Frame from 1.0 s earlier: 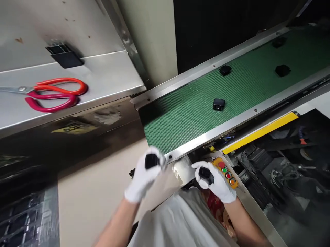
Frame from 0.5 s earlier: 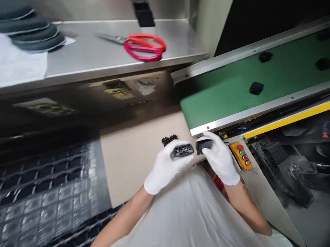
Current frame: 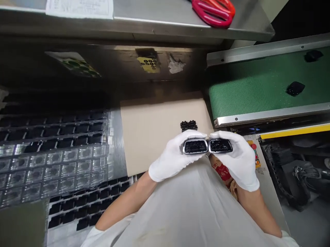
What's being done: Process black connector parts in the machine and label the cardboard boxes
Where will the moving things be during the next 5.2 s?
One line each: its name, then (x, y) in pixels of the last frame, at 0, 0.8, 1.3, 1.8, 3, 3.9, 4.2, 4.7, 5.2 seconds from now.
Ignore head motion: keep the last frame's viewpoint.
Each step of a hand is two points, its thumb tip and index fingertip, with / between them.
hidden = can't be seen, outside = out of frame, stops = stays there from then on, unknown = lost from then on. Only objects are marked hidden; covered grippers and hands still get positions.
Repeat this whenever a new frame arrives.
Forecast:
black connector part: (195, 146) (186, 142) (190, 140) (191, 135) (191, 137) (186, 142) (188, 143) (184, 146) (177, 144)
black connector part: (220, 145) (204, 142) (210, 138) (209, 135) (203, 137) (206, 143) (202, 144) (199, 143) (198, 141)
left hand: (207, 153)/(207, 139) (191, 145)/(194, 136) (197, 147)/(191, 130) (200, 138)/(194, 124) (194, 137)/(198, 121) (190, 146)/(186, 123) (191, 144)/(185, 122) (185, 149)/(186, 133) (184, 153)/(183, 138)
right hand: (210, 151)/(219, 134) (202, 147)/(198, 135) (209, 140)/(211, 126) (203, 137)/(214, 123) (200, 140)/(205, 120) (205, 146)/(206, 130) (204, 147)/(202, 128) (201, 145)/(199, 133) (200, 138)/(195, 135)

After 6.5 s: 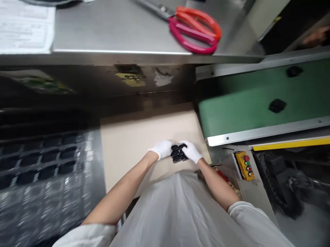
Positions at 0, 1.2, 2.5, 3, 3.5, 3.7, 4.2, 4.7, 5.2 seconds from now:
black connector part: (277, 106) hidden hidden (185, 179) (170, 184) (176, 183) (185, 188) (180, 195) (182, 193)
black connector part: (294, 71) (294, 71) (278, 115) (209, 172) (194, 163) (199, 167) (208, 181) (207, 189) (209, 191)
left hand: (171, 150)/(176, 148) (251, 105)/(249, 96) unknown
right hand: (184, 148)/(178, 144) (275, 110)/(263, 106) (301, 115)/(290, 106) (210, 164)/(200, 167) (192, 177)/(188, 168) (196, 183)/(199, 164) (201, 201)/(204, 180) (195, 212)/(200, 190) (198, 217)/(205, 196)

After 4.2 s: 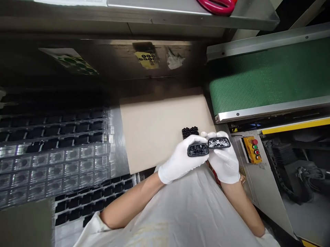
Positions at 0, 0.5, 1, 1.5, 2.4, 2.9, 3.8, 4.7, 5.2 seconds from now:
black connector part: (198, 150) (193, 151) (195, 151) (195, 150) (193, 146) (195, 145) (191, 140) (181, 144) (184, 144)
black connector part: (219, 143) (218, 147) (220, 148) (219, 146) (209, 149) (216, 144) (201, 146) (200, 148) (195, 145)
left hand: (206, 156)/(206, 144) (205, 158)/(202, 144) (207, 159)/(206, 146) (206, 158)/(205, 145) (202, 151)/(200, 138) (202, 154)/(195, 137) (191, 145)/(196, 128) (186, 145)/(179, 126) (183, 146)/(186, 134)
right hand: (214, 149)/(217, 137) (211, 151)/(214, 141) (213, 157)/(219, 142) (212, 153)/(216, 138) (205, 149)/(205, 139) (212, 148)/(217, 132) (196, 149)/(201, 123) (197, 150)/(194, 138) (194, 145)/(191, 137)

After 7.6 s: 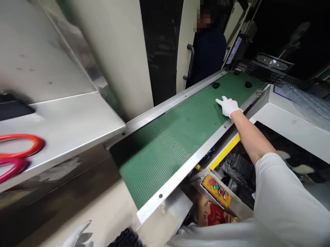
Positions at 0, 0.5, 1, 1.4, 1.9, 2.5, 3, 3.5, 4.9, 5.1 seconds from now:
black connector part: hidden (227, 154) (226, 160) (225, 166) outside hidden hidden hidden hidden hidden
black connector part: (216, 85) (216, 85) (215, 87) (197, 146) outside outside outside outside outside outside
right hand: (219, 105)/(217, 104) (219, 165)/(213, 149) unknown

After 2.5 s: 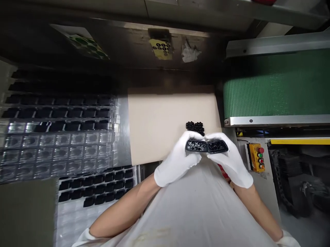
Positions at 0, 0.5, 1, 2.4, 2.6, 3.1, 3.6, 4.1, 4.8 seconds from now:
black connector part: (217, 146) (216, 135) (231, 133) (216, 137) (214, 133) (218, 139) (206, 138) (215, 137) (199, 120)
black connector part: (196, 145) (196, 136) (199, 134) (202, 138) (201, 134) (196, 136) (196, 138) (185, 139) (191, 121)
left hand: (200, 154)/(202, 142) (203, 142)/(197, 121) (207, 141)/(200, 123) (203, 140)/(210, 123) (203, 144)/(211, 121) (199, 144)/(197, 116) (198, 139)/(195, 117) (192, 148)/(194, 134) (186, 124)/(188, 122)
right hand: (207, 150)/(206, 139) (208, 139)/(216, 122) (216, 137)/(224, 124) (210, 143)/(219, 117) (209, 141)/(216, 119) (215, 141)/(220, 126) (210, 143)/(205, 125) (221, 135)/(211, 131) (198, 121)/(194, 115)

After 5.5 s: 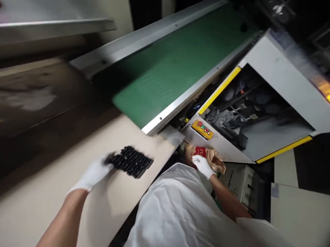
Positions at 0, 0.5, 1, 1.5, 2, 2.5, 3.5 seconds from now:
black connector part: hidden hidden (247, 104) (248, 103) (249, 103) (257, 98) (83, 211)
black connector part: hidden hidden (260, 114) (258, 114) (260, 114) (275, 112) (98, 195)
right hand: (194, 161)/(193, 160) (257, 119)/(260, 119) (253, 113)/(254, 112) (252, 113)/(253, 112) (253, 114)/(255, 112) (268, 109)/(268, 110) (101, 196)/(105, 191)

